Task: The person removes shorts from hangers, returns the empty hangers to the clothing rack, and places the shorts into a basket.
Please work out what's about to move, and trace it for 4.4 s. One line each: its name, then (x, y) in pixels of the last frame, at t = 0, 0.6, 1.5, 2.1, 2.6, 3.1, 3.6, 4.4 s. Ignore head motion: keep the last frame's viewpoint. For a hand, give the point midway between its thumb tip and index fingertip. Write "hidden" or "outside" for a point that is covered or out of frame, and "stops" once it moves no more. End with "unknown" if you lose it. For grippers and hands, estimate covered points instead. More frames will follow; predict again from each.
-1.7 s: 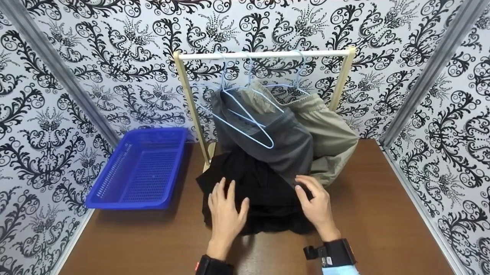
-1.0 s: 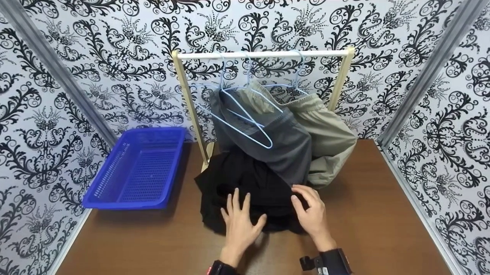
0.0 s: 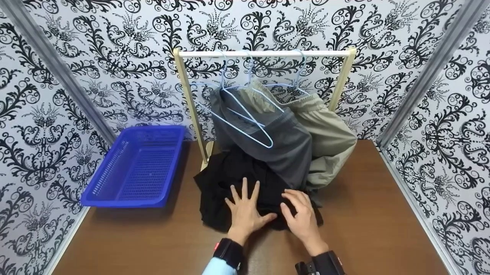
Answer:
black shorts: (250, 191) (247, 188) (238, 191) (229, 194) (229, 193) (228, 195) (228, 198) (226, 204)
left hand: (268, 200) (271, 200) (256, 211) (238, 212) (235, 201) (236, 197) (238, 204) (229, 211)
right hand: (284, 201) (284, 200) (279, 199) (273, 201) (273, 203) stops

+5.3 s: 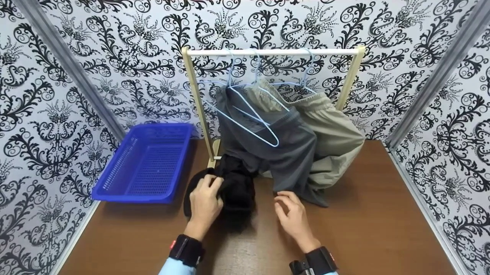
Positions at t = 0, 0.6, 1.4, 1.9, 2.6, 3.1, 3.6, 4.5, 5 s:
black shorts: (225, 192) (219, 174) (192, 151) (175, 143) (151, 141) (150, 151) (158, 163) (167, 164) (159, 168)
left hand: (219, 188) (208, 168) (181, 148) (161, 135) (136, 131) (138, 146) (150, 159) (162, 172) (153, 184)

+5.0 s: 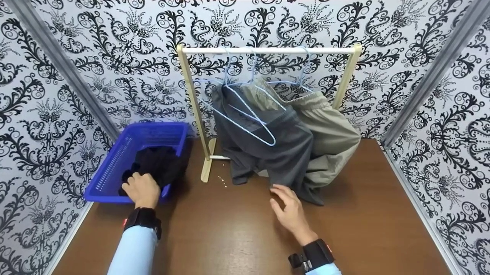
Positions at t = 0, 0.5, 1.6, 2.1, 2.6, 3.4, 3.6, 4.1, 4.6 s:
right hand: (273, 196) (274, 196) (280, 192) (283, 189) (285, 186) (294, 172) (296, 168) (305, 154) (310, 138)

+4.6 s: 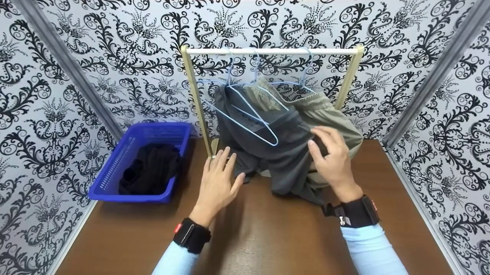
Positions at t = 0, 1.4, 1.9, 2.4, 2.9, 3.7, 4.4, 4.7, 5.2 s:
dark gray shorts: (273, 141) (272, 142) (272, 142) (271, 142) (273, 141) (278, 138) (284, 143) (285, 147) (286, 158)
light blue wire hanger: (259, 98) (259, 98) (258, 99) (258, 98) (263, 97) (271, 93) (285, 101) (289, 106) (290, 120)
right hand: (312, 138) (299, 127) (299, 128) (302, 127) (315, 127) (329, 127) (335, 138) (336, 143) (337, 155)

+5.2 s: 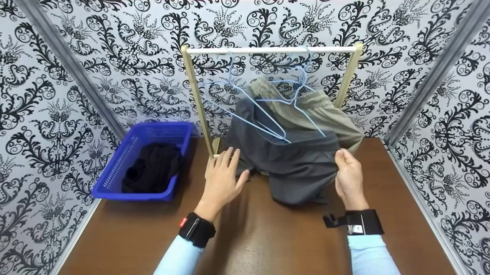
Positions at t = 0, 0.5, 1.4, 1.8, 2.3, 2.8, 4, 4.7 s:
dark gray shorts: (286, 156) (287, 162) (285, 169) (284, 173) (277, 175) (270, 179) (262, 186) (260, 187)
light blue wire hanger: (289, 118) (291, 129) (287, 147) (282, 154) (275, 164) (269, 176) (261, 186) (266, 190)
left hand: (244, 161) (244, 162) (245, 165) (245, 165) (242, 168) (236, 172) (221, 182) (226, 178)
right hand: (336, 153) (337, 162) (333, 177) (331, 178) (325, 186) (319, 192) (314, 198) (304, 202)

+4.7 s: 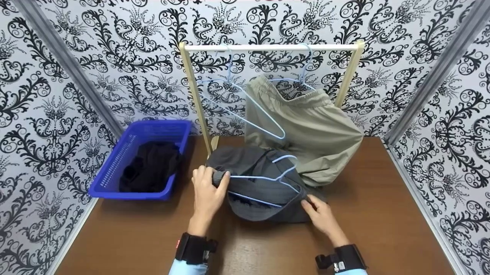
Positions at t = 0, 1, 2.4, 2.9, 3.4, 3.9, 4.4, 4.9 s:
left hand: (225, 178) (229, 174) (218, 163) (216, 162) (214, 162) (213, 159) (211, 165) (214, 167)

